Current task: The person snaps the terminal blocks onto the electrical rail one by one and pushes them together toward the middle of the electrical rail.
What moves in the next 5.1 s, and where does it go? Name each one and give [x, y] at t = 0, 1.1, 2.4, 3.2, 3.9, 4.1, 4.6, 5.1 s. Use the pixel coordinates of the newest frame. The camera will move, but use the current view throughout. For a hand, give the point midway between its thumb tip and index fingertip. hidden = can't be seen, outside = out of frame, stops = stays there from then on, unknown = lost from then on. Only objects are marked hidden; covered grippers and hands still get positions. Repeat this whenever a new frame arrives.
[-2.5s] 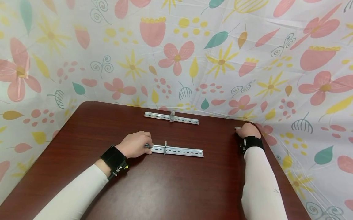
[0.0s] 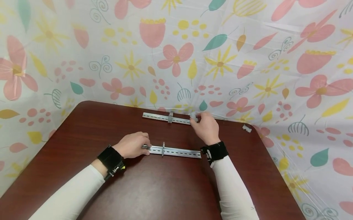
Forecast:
gray terminal block: [194, 117] [174, 122] [159, 133] [158, 136] [159, 139] [162, 138] [169, 137] [169, 144]
left hand: [154, 152] [158, 135] [160, 135] [160, 135] [161, 137] [161, 138] [161, 148] [159, 151]
right hand: [199, 119] [180, 125] [166, 136] [165, 138] [168, 142] [172, 139] [179, 136] [179, 140]

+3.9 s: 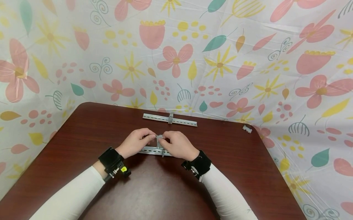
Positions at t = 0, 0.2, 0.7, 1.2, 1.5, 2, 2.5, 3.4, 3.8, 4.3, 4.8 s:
gray terminal block: [159, 139] [162, 139] [169, 138] [170, 145] [169, 147] [168, 149] stops
left hand: [161, 138] [161, 138] [161, 149] [160, 152] stops
right hand: [168, 143] [172, 140] [179, 136] [179, 140] [178, 143] [177, 146] [176, 148] [176, 150] stops

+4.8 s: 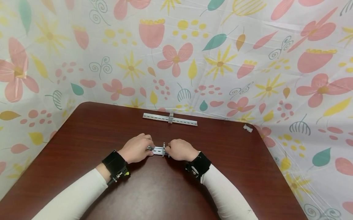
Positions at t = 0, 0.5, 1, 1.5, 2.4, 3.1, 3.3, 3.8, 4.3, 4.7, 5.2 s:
right hand: [175, 151] [175, 151] [180, 142] [201, 129] [231, 125] [251, 128] [253, 128] [251, 127] [246, 126] [247, 128] [248, 129]

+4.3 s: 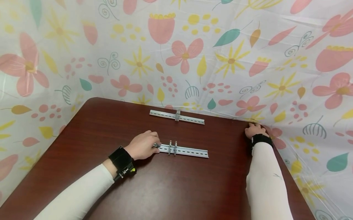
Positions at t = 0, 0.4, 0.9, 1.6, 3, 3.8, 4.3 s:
gray terminal block: hidden hidden hidden [247, 130] [220, 122] [203, 122] [191, 127]
right hand: [255, 126] [257, 128] [257, 129] [254, 132] [226, 121] [207, 120] [196, 125]

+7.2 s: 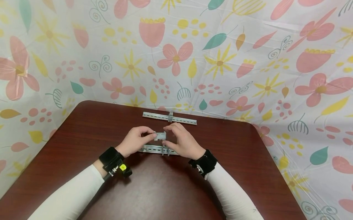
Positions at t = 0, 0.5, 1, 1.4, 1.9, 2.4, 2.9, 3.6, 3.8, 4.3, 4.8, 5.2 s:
gray terminal block: [160, 136] [162, 131] [164, 131] [165, 132] [166, 132] [173, 129] [175, 134] [176, 145] [176, 148] stops
left hand: [162, 136] [163, 133] [164, 134] [165, 137] [166, 141] [164, 146] [162, 149] stops
right hand: [169, 137] [169, 134] [169, 135] [170, 136] [173, 134] [180, 131] [184, 134] [184, 144] [184, 146] stops

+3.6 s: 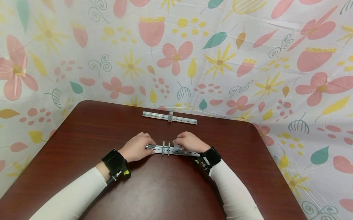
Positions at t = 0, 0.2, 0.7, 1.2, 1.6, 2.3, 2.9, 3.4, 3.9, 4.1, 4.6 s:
left hand: [160, 149] [160, 149] [160, 150] [160, 150] [160, 150] [160, 150] [161, 150] [160, 150] [163, 149] [166, 150] [169, 151]
right hand: [184, 144] [184, 146] [183, 148] [183, 146] [182, 147] [180, 149] [179, 150] stops

